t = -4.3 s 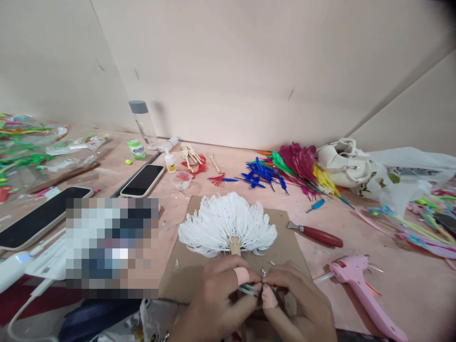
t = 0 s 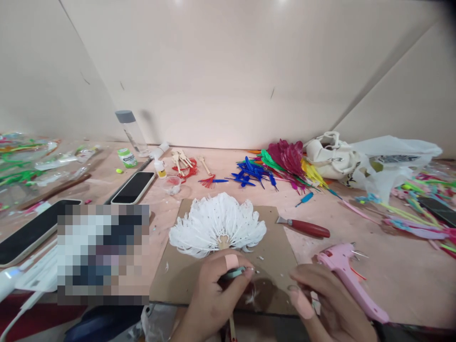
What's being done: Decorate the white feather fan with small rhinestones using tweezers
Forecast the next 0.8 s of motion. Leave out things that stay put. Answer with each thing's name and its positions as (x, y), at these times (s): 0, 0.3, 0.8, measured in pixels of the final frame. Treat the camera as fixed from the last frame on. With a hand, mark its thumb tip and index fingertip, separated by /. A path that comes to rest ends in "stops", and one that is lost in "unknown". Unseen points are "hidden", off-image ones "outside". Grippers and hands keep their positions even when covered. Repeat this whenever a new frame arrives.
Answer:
metal tweezers with teal grip: (235, 273) (233, 282) (228, 284)
left hand: (248, 268)/(253, 275) (249, 278)/(252, 289) (245, 287)/(244, 293)

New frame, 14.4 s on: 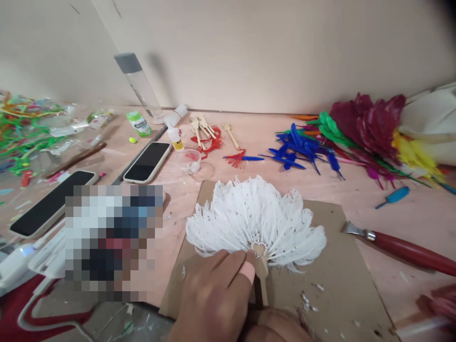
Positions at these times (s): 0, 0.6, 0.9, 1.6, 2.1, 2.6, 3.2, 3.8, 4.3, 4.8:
metal tweezers with teal grip: hidden (221, 273) (221, 267) (252, 306) (295, 326) (311, 333) (312, 305) (319, 327) (324, 339) (319, 335)
left hand: (244, 263)/(257, 262) (230, 262)/(243, 253) (231, 260)/(241, 253) (275, 314)/(286, 295) (322, 334)/outside (330, 329)/outside (295, 299)/(322, 305) (305, 326)/(336, 319) outside/(341, 331) outside/(338, 335)

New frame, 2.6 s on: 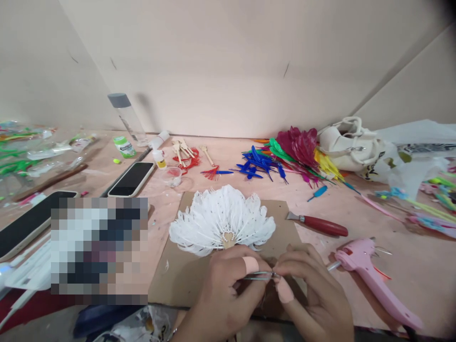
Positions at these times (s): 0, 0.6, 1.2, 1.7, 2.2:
metal tweezers with teal grip: (255, 276) (262, 268) (259, 271) stops
small rhinestone: (275, 276) (291, 271) (283, 276) (275, 280) (273, 281)
left hand: (265, 271)/(278, 287) (252, 267)/(268, 267) (251, 273)/(268, 263) (258, 277)/(269, 268) (258, 278)/(269, 273)
right hand: (278, 275)/(277, 280) (294, 269)/(293, 276) (286, 272)/(282, 280) (279, 276)/(274, 284) (274, 276)/(270, 285)

